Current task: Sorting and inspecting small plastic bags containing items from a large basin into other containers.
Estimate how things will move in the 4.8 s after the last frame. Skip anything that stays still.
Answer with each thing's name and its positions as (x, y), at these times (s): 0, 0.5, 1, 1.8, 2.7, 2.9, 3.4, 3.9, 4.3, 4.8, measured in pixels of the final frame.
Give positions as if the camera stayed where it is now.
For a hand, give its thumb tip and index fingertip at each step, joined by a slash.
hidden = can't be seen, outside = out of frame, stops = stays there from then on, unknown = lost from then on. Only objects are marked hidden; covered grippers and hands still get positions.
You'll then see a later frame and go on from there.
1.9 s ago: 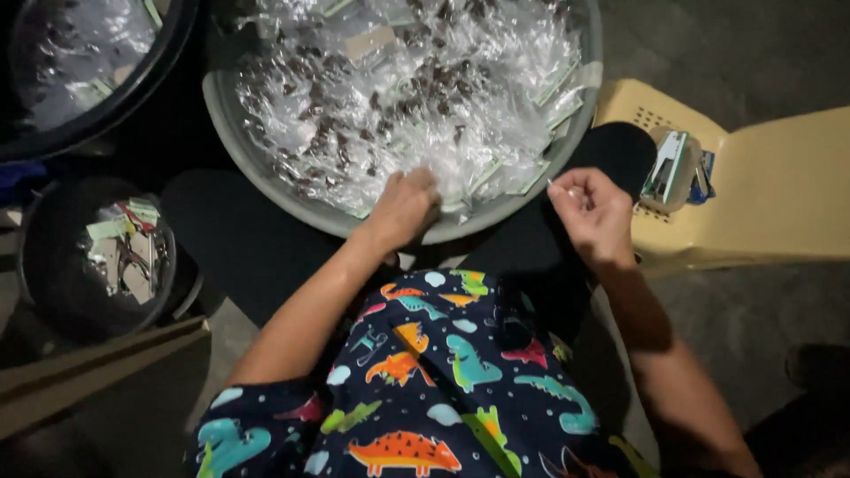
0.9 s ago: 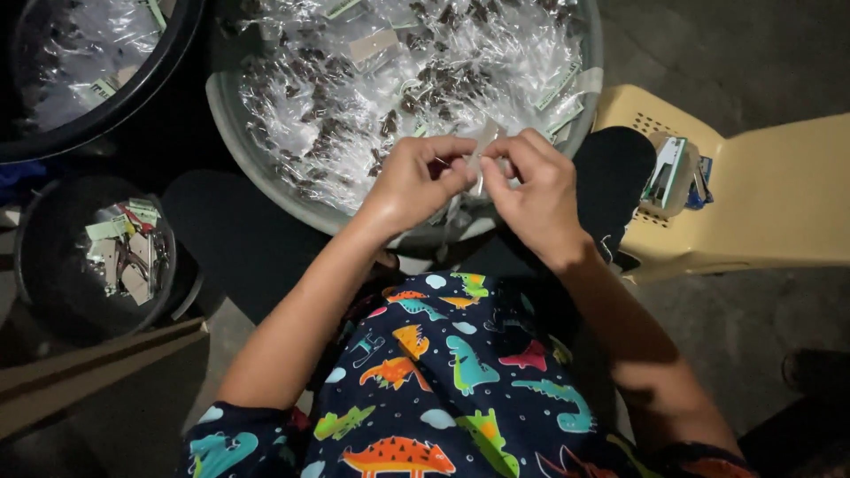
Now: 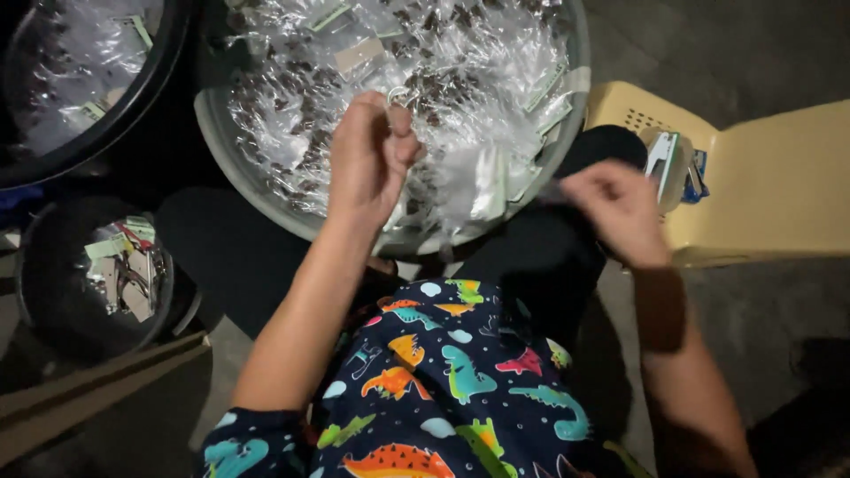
bunch of plastic packets on a string: (475, 186) (546, 194) (538, 167) (489, 168) (477, 140) (494, 136) (481, 134) (441, 139) (442, 143) (450, 136)
clear packet with card label: hidden hidden (511, 40) (508, 83) (501, 92) hidden hidden hidden hidden hidden
clear packet with brown card: (357, 56) (357, 56) (357, 56) (357, 56) (357, 56) (357, 56) (346, 54) (425, 62) (437, 71) (445, 95)
left hand: (390, 108)/(386, 109) (608, 121)/(610, 108) (494, 58)/(511, 57) (505, 98)/(517, 64) (468, 65)/(468, 61) (508, 52)/(504, 36) (345, 55)/(356, 55) (420, 67)/(418, 45) (427, 60)/(437, 43) (440, 74)/(443, 71)
right hand: (565, 178)/(572, 179) (611, 124)/(612, 126) (668, 92)/(668, 101) (518, 75)/(520, 78) (514, 107)/(522, 100) (541, 69)/(548, 53) (559, 27)/(560, 30) (433, 43)/(434, 42) (434, 55)/(434, 47) (443, 77)/(444, 46)

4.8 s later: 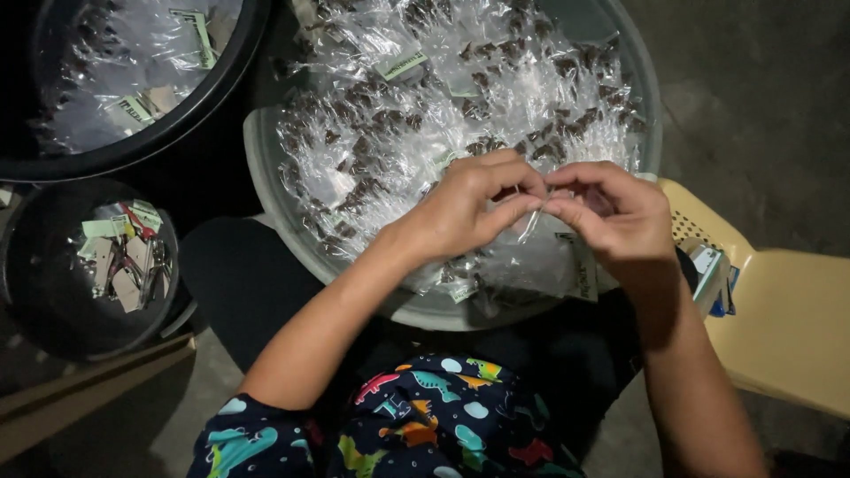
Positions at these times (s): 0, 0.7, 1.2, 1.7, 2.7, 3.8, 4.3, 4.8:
bunch of plastic packets on a string: (531, 266) (547, 256) (542, 234) (547, 240) (512, 264) (548, 236) (539, 222) (537, 232)
clear packet with brown card: (531, 215) (584, 213) hidden hidden hidden hidden hidden hidden
clear packet with green label: (464, 90) (464, 90) (465, 81) (401, 15) (524, 153) (592, 180) hidden hidden
clear packet with green label: (402, 66) (402, 66) (402, 66) (402, 66) (402, 66) (402, 66) (401, 51) (386, 32)
left hand: (535, 201)/(539, 199) (593, 178)/(597, 166) (453, 92)/(463, 86) (405, 40)/(411, 49) (518, 171)/(531, 141) (570, 133)/(592, 119) (382, 79)/(399, 64) (389, 61)/(402, 60)
right hand: (538, 204)/(547, 175) (606, 186)/(607, 181) (671, 204)/(672, 204) (669, 182)/(671, 186) (530, 149)/(533, 149) (636, 175)/(641, 169) (666, 166)/(666, 155) (626, 172)/(627, 166)

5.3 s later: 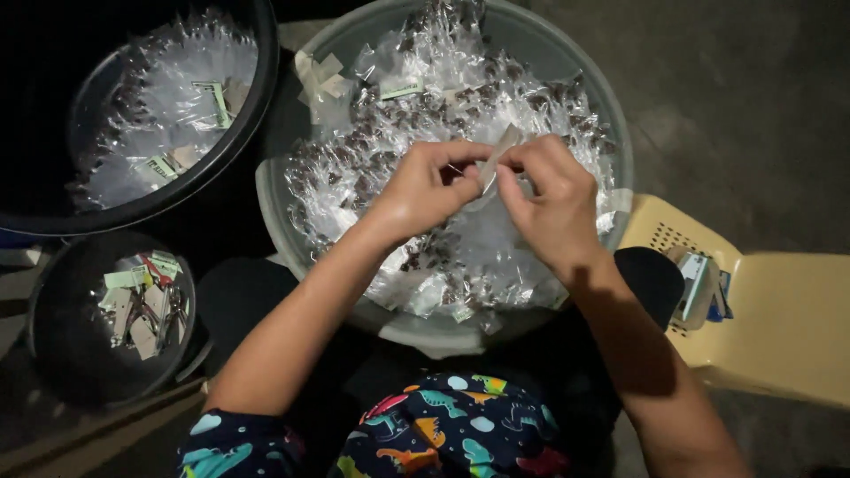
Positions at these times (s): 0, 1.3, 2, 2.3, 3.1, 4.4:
bunch of plastic packets on a string: (494, 259) (505, 206) (502, 215) (495, 225) (486, 231) (468, 256)
clear packet with card label: hidden (348, 87) (354, 106) (348, 127) (398, 181) (448, 186)
left hand: (477, 180)/(501, 154) (343, 85)/(340, 83) (347, 103)/(351, 103) (348, 142)/(356, 135) (399, 195)/(398, 196) (434, 191)/(447, 172)
right hand: (501, 162)/(501, 164) (595, 169)/(602, 174) (565, 183)/(563, 182) (532, 184)/(536, 179) (532, 194)/(531, 186) (455, 189)/(457, 184)

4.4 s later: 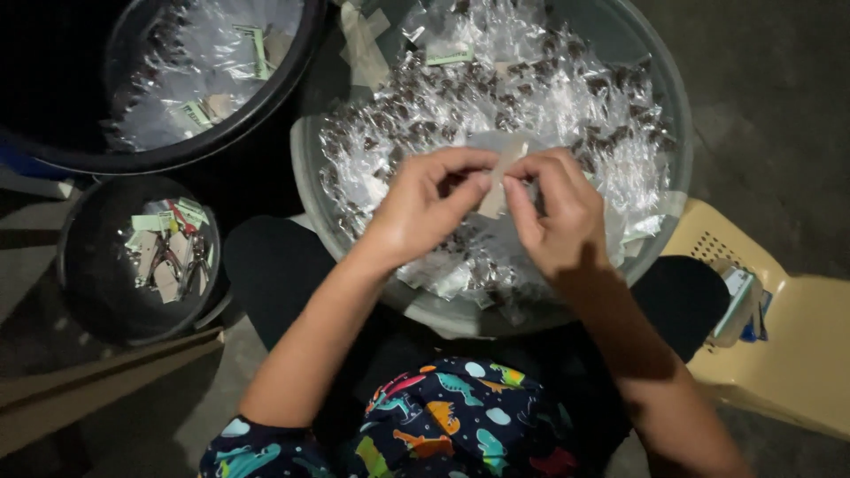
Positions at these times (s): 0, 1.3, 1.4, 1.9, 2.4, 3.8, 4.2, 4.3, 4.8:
bunch of plastic packets on a string: (511, 252) (553, 235) (560, 224) (555, 202) (556, 226) hidden (693, 302) (695, 316) (702, 361)
left hand: (484, 179)/(500, 160) (518, 198)/(508, 193) (471, 148)/(474, 149) (430, 60)/(443, 35) (452, 70)/(449, 62) unknown
right hand: (507, 179)/(510, 174) (684, 196)/(682, 198) (702, 205)/(694, 230) (681, 215)/(676, 216) (623, 187)/(626, 188) unknown

